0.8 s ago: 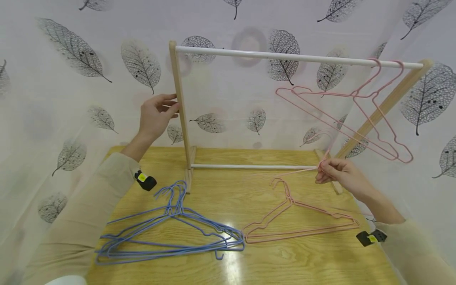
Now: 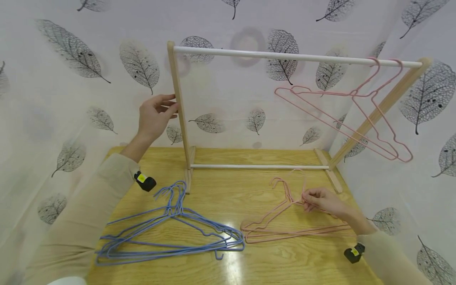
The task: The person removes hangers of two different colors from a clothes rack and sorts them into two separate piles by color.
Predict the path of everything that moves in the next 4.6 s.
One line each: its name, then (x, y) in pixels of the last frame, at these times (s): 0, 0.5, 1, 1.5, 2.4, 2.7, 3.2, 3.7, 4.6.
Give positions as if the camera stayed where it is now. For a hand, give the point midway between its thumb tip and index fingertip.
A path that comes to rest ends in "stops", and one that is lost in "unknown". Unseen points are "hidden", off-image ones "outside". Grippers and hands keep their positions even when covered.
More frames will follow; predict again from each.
pink wire hanger: (343, 108) (343, 108) (343, 108) (343, 108) (344, 109) (342, 108) (352, 110) (348, 130) (311, 195)
right hand: (303, 201) (299, 200) (317, 167) (358, 122) (358, 94) (351, 92) (367, 88) (361, 111) (310, 178)

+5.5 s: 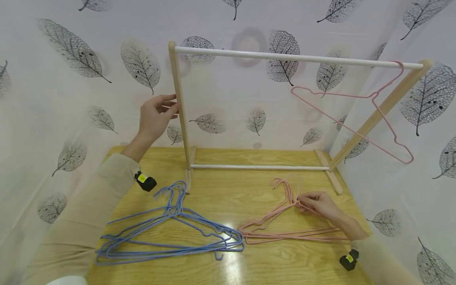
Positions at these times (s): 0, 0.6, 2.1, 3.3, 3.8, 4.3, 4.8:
pink wire hanger: (363, 112) (363, 112) (363, 113) (374, 111) (346, 137) (320, 167) (309, 195)
right hand: (299, 200) (313, 176) (392, 93) (387, 85) (359, 114) (328, 151) (312, 176)

